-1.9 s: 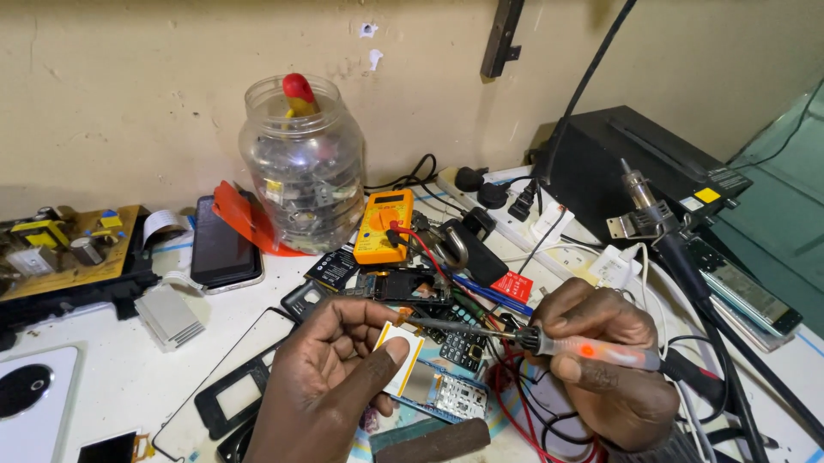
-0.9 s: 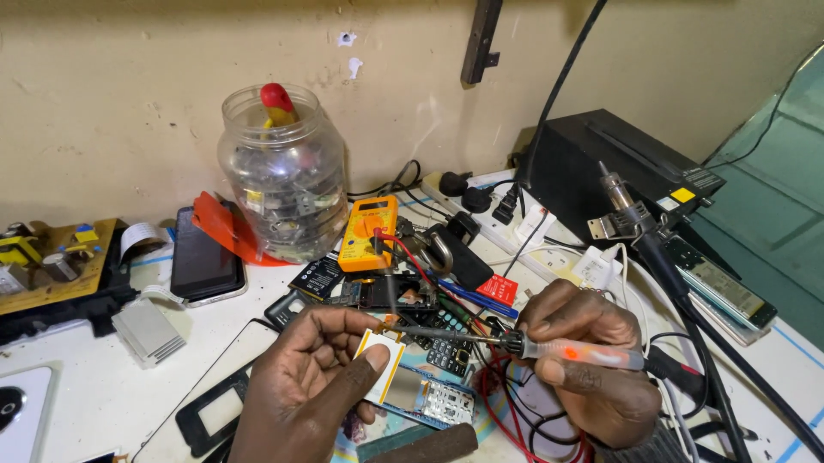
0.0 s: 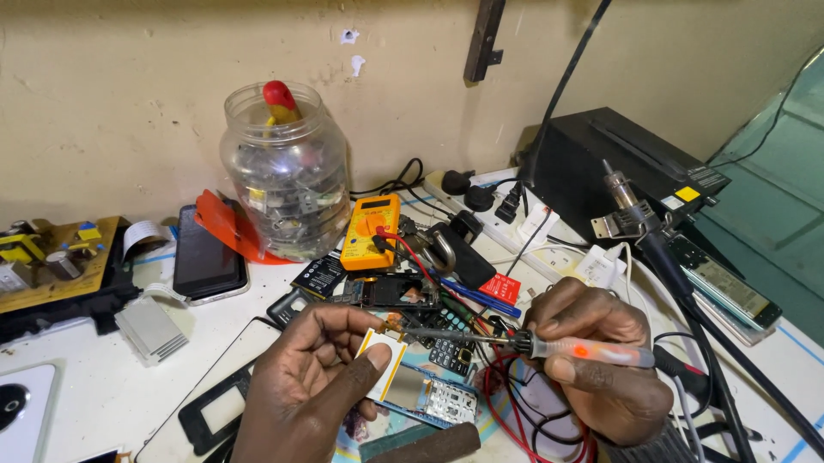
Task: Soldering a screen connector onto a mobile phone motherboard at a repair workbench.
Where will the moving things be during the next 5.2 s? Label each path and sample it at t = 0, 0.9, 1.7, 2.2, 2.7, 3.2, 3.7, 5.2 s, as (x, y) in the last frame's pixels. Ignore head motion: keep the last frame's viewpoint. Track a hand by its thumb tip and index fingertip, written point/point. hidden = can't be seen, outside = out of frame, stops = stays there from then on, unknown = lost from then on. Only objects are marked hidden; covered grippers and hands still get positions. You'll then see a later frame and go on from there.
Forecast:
soldering iron with clear handle: (538, 347) (564, 332) (572, 365) (572, 366) (570, 371) (573, 378) (575, 366) (501, 331)
small LCD screen with orange ribbon: (381, 363) (385, 345) (379, 355) (384, 357) (380, 356) (378, 353) (376, 352) (433, 416)
left hand: (384, 346)/(382, 327) (401, 368)/(400, 372) (474, 422)/(407, 390) (408, 393)/(412, 395) (473, 424)/(408, 391) (430, 413)/(405, 388) (432, 409)/(399, 393) (445, 403)/(456, 376)
right hand: (564, 368)/(555, 337) (589, 342)/(575, 324) (612, 363)/(592, 343) (611, 368)/(587, 345) (605, 389)/(593, 362) (608, 398)/(594, 366) (611, 381)/(594, 356) (477, 394)/(477, 335)

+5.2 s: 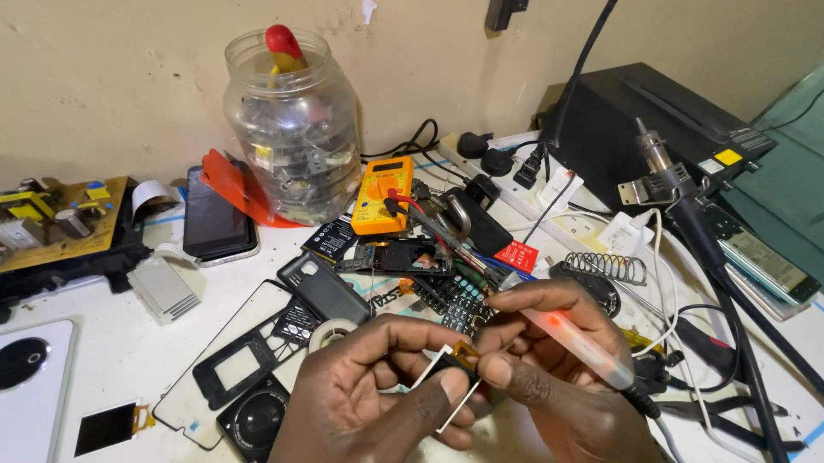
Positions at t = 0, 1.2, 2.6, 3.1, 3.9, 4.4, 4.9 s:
soldering iron with clear handle: (521, 298) (531, 300) (535, 300) (554, 259) (493, 337) (495, 336) (500, 353)
small LCD screen with orange ribbon: (447, 383) (478, 417) (478, 420) (392, 317) (422, 381) stops
blue phone body with motherboard: (446, 366) (446, 366) (446, 366) (446, 366) (454, 408) stops
left hand: (460, 371)/(471, 344) (463, 383)/(481, 380) (469, 364)/(474, 364) (412, 323)/(413, 286) (424, 405)/(445, 352) (433, 410)/(440, 371) (410, 397)/(443, 379)
right hand: (495, 363)/(495, 302) (522, 376)/(521, 318) (485, 352)/(499, 313) (502, 322)/(524, 276) (464, 425)/(465, 355) (472, 412)/(466, 356) (473, 416)/(474, 375)

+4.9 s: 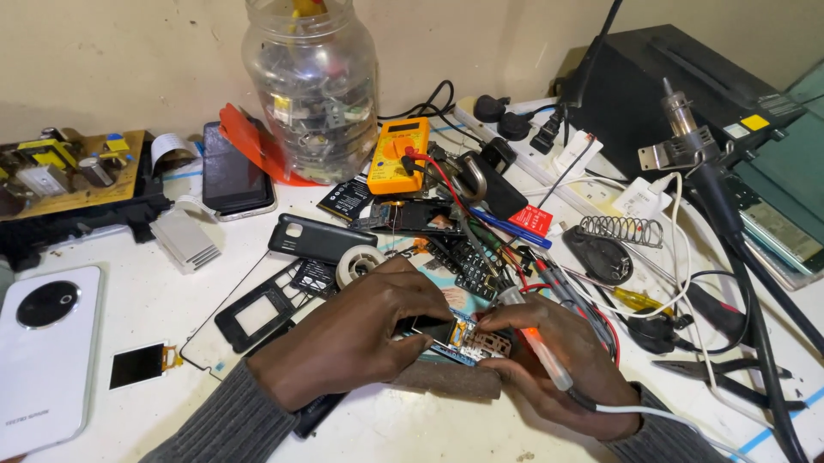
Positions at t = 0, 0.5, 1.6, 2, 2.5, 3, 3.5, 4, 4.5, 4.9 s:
soldering iron with clear handle: (512, 304) (513, 319) (503, 325) (515, 309) (514, 307) (514, 296) (528, 309) (578, 273) (561, 285) (545, 285)
small LCD screen with orange ribbon: (436, 329) (440, 326) (431, 320) (431, 324) (430, 325) (428, 330) (412, 323) (393, 328) stops
blue phone body with motherboard: (466, 342) (465, 346) (453, 336) (455, 336) (453, 333) (446, 326) (431, 308) (411, 310) stops
left hand: (424, 341)/(456, 325) (435, 335)/(459, 319) (403, 330)/(428, 293) (430, 337)/(439, 302) (430, 341)/(434, 313) (438, 359)/(442, 300) (422, 341)/(404, 320) (396, 333)/(394, 290) (345, 349)/(357, 319) (382, 302)/(373, 227)
right hand: (483, 363)/(487, 323) (487, 376)/(488, 334) (487, 366)/(479, 336) (492, 366)/(487, 323) (497, 357)/(488, 324) (509, 333)/(485, 310) (535, 336)/(501, 283) (585, 270)/(564, 257) (563, 284)/(557, 274) (556, 279)/(541, 272)

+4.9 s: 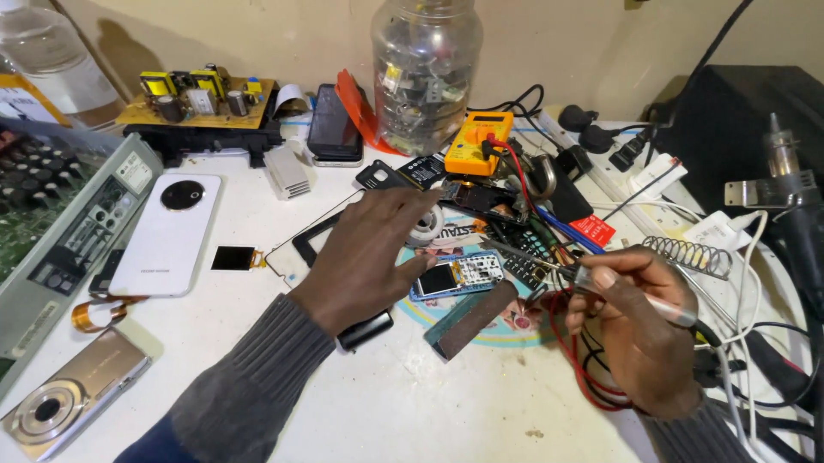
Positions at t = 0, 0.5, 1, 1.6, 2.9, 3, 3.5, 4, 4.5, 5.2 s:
soldering iron with clear handle: (590, 279) (592, 264) (537, 270) (529, 263) (609, 236) (617, 234) (570, 250) (588, 251) (578, 252) (571, 239)
small LCD screen with orange ribbon: (439, 278) (439, 278) (439, 278) (451, 269) (552, 261) (553, 262) (517, 287) (537, 294) (547, 293) (526, 278)
blue phone body with motherboard: (457, 275) (457, 275) (465, 279) (465, 276) (461, 254) stops
white solder wire spool: (424, 224) (403, 254) (422, 286) (414, 273) hidden hidden (458, 329) (468, 348) (465, 324) (463, 326)
dark rectangular sharpening stone: (471, 319) (471, 319) (471, 319) (471, 319) (462, 315) (442, 298) (410, 271) (438, 269) stops
left hand: (433, 260)/(443, 192) (424, 259)/(433, 259) (410, 292)/(429, 287) (435, 288)/(442, 284) (553, 340)/(531, 362) (529, 310)/(502, 346) (469, 276)/(485, 298) (513, 354)/(488, 342) (501, 291)/(496, 318) (499, 294)/(501, 302)
right hand: (602, 274)/(589, 268) (575, 259)/(546, 245) (505, 293)/(507, 263) (495, 283)/(492, 253) (573, 263)/(594, 231) (577, 262)/(603, 228) (533, 293)/(556, 245) (544, 291)/(569, 238) (546, 288)/(563, 244) (533, 288)/(555, 233)

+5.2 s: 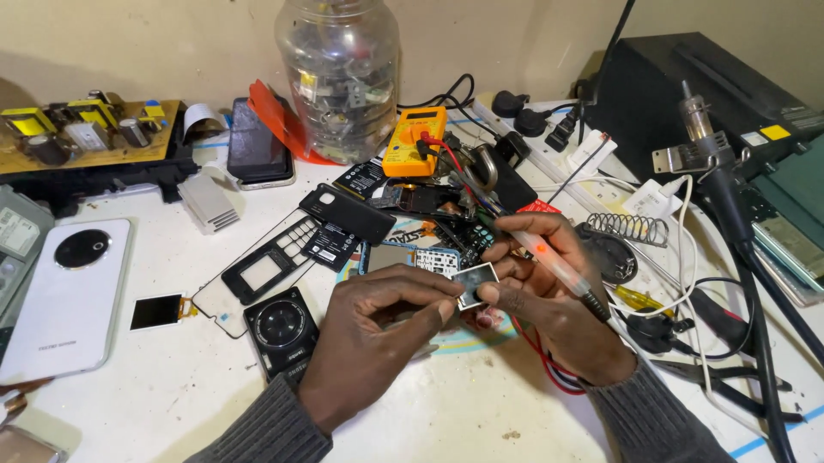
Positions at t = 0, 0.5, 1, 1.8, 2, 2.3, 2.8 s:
soldering iron with clear handle: (518, 231) (508, 221) (499, 227) (580, 399) (576, 400) (575, 393) (569, 393)
small LCD screen with orange ribbon: (475, 286) (476, 283) (466, 284) (454, 268) stops
white solder wire spool: (420, 345) (422, 342) (409, 324) (407, 338) stops
left hand: (452, 303)/(456, 311) (449, 297)/(443, 296) (456, 324)/(450, 331) (440, 322)/(433, 335) stops
right hand: (487, 289)/(502, 227) (474, 260)/(489, 221) (463, 265)/(475, 228) (591, 436)/(594, 388) (596, 442)/(592, 393) (592, 419)/(588, 385) (585, 421)/(583, 387)

